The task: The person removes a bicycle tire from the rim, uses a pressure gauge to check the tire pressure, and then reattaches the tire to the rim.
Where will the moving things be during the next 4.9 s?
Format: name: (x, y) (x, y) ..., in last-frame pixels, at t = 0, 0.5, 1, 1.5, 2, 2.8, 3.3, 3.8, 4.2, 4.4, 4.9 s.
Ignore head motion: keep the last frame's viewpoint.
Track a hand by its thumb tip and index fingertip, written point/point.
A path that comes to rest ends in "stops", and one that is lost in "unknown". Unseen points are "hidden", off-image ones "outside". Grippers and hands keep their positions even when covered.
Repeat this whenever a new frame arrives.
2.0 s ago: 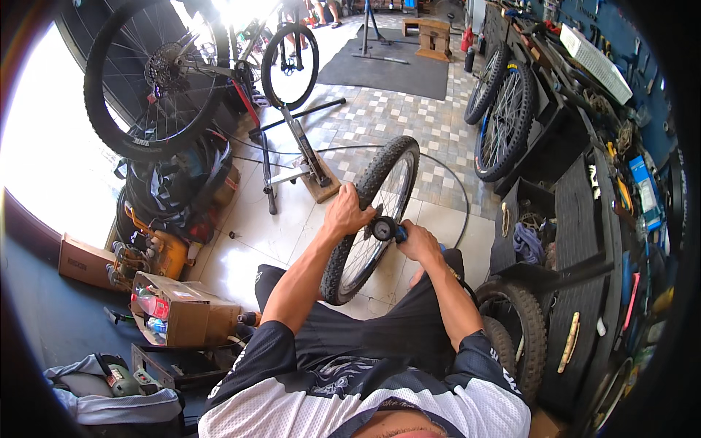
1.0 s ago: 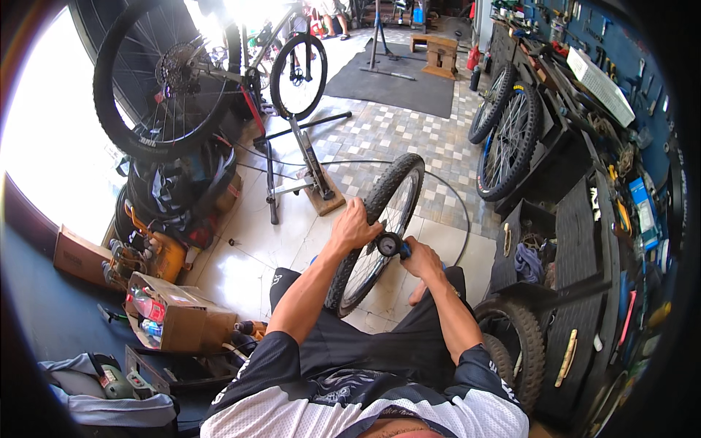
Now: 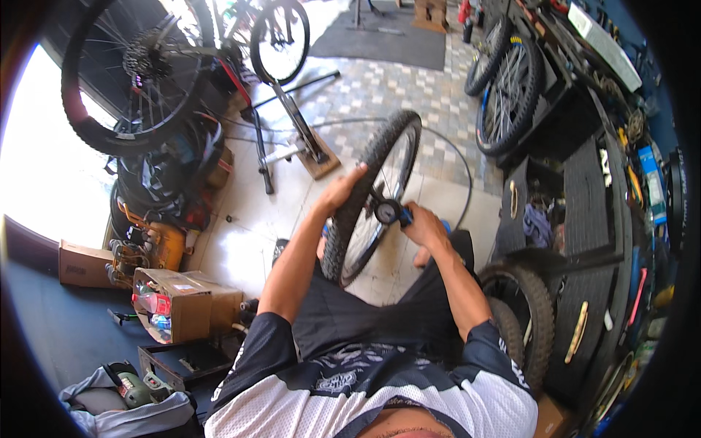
bicycle wheel with knobby black tire: (372, 199) (373, 198) (385, 200) (390, 198) (388, 195) (387, 194) (392, 192) (386, 193) stops
tire inflator with pressure gauge and hose: (390, 212) (393, 210) (398, 218) (569, 234) (601, 379) (587, 383) (565, 410) (572, 413) stops
left hand: (361, 167)/(365, 184) (365, 163)/(369, 183) (357, 161)/(367, 185) (364, 134)/(370, 164) (370, 121)/(375, 144) (372, 117)/(378, 138) (381, 117)/(384, 139) (373, 117)/(376, 140) (374, 123)/(379, 143) (364, 119)/(369, 141) (371, 121)/(374, 143)
right hand: (404, 226)/(406, 207) (405, 225)/(407, 205) (411, 234)/(412, 220) (553, 251)/(577, 249) (585, 370)/(593, 381) (571, 376)/(575, 386) (555, 399)/(558, 407) (603, 373)/(599, 380) (632, 296)/(631, 277) (631, 285)/(632, 266) (623, 297)/(624, 284)

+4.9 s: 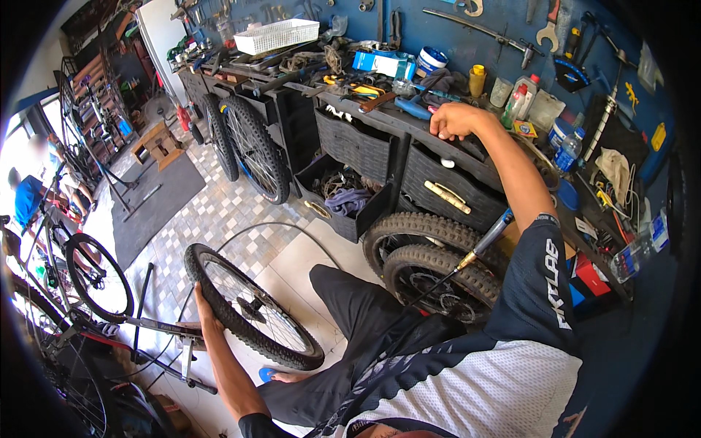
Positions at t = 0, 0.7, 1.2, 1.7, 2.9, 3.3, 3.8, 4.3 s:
bicycle wheel with knobby black tire: (254, 308) (254, 306) (253, 307) (254, 302) (253, 298) (246, 314) (246, 321) (242, 324)
left hand: (194, 280)/(212, 290) (190, 284)/(209, 293) (182, 290)/(204, 298) (183, 279)/(204, 288) (198, 282)/(217, 289) (200, 293)/(222, 300) (202, 303)/(223, 308) (204, 319)/(225, 319)
right hand: (444, 138)/(434, 133) (442, 131)/(439, 123) (440, 121)/(435, 118) (443, 132)/(441, 127) (424, 130)/(423, 129) (428, 102)/(427, 100) (218, 191)/(208, 193) (210, 280)/(196, 274)

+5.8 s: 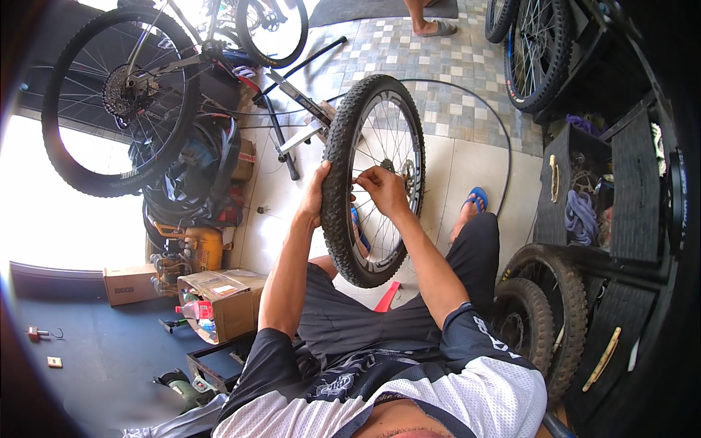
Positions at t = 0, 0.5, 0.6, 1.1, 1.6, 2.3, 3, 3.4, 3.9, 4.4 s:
left hand: (322, 161)/(350, 177) (326, 162)/(349, 176) (326, 162)/(349, 175) (326, 161)/(349, 175) (326, 159)/(349, 173) (326, 159)/(349, 172) (327, 162)/(349, 174) (329, 161)/(351, 175) (332, 167)/(354, 180) (340, 166)/(358, 174)

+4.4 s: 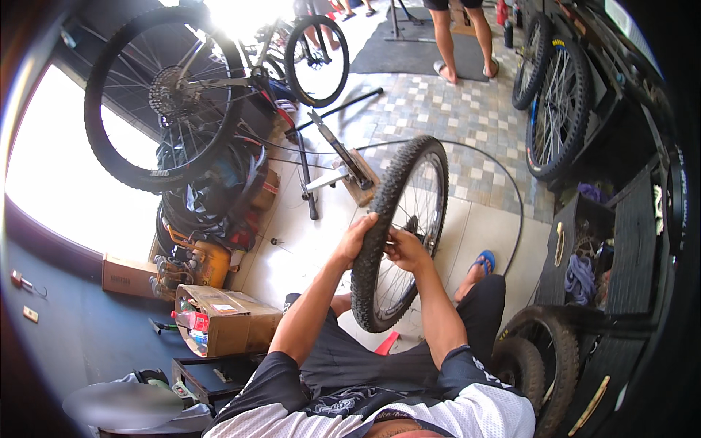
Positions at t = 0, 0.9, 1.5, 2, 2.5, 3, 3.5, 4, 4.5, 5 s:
bicycle wheel with knobby black tire: (400, 232) (407, 239) (403, 242) (406, 240) (405, 237) (422, 242) (429, 242) (420, 240) (402, 235) (404, 230)
small valve core tool: hidden hidden hidden hidden hidden hidden hidden hidden (499, 161) (381, 229)
left hand: (369, 215)/(384, 224) (410, 232)/(381, 216) (403, 237)/(377, 223) (406, 235)/(379, 217) (400, 232)/(376, 213) (413, 207)/(391, 189) (423, 185)/(402, 161) (412, 191)/(391, 164) (383, 206)/(368, 183) (368, 219)/(356, 194)
right hand: (387, 227)/(381, 232) (402, 234)/(402, 231) (399, 235)/(398, 231) (401, 235)/(402, 231) (394, 232)/(393, 228) (472, 194)/(480, 199) unknown

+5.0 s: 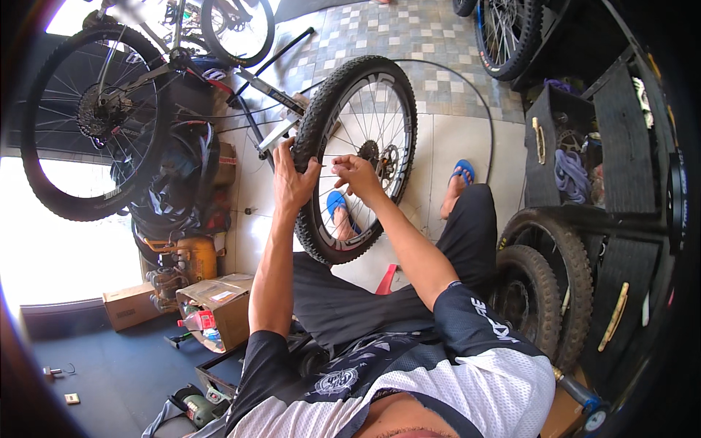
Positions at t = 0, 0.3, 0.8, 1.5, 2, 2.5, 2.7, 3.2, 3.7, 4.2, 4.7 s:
small valve core tool: (334, 165) (324, 169) (329, 167) (338, 164) (346, 169) (355, 175) hidden hidden hidden hidden (355, 177)
left hand: (313, 159)/(292, 137) (310, 162)/(290, 141) (315, 160)/(294, 139) (325, 156)/(301, 136) (341, 150)/(314, 128) (342, 151)/(314, 130) (343, 151)/(316, 129) (345, 150)/(318, 127) (346, 153)/(319, 133) (354, 149)/(326, 126) (342, 153)/(315, 131)
right hand: (334, 168)/(334, 164) (325, 171)/(325, 166) (328, 167)/(325, 164) (338, 165)/(332, 160) (346, 148)/(343, 152) (349, 155)/(345, 153) (349, 155)/(344, 151) (350, 151)/(348, 154) (351, 159)/(350, 153) (359, 144)/(355, 149) (346, 165)/(344, 150)

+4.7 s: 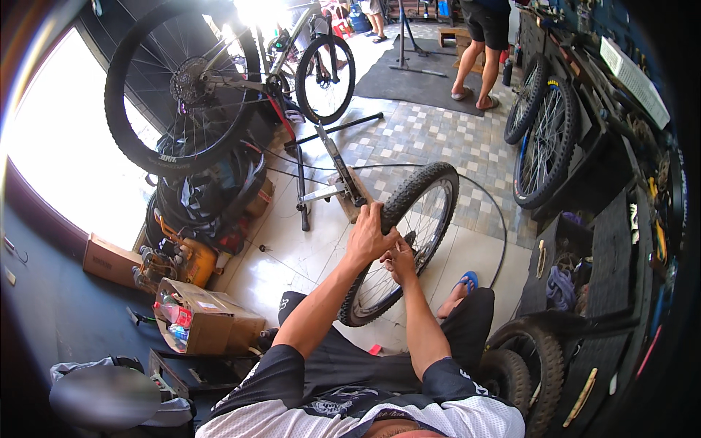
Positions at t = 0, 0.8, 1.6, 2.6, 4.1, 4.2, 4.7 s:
small valve core tool: (389, 254) hidden hidden (397, 242) (399, 246) (397, 244) hidden

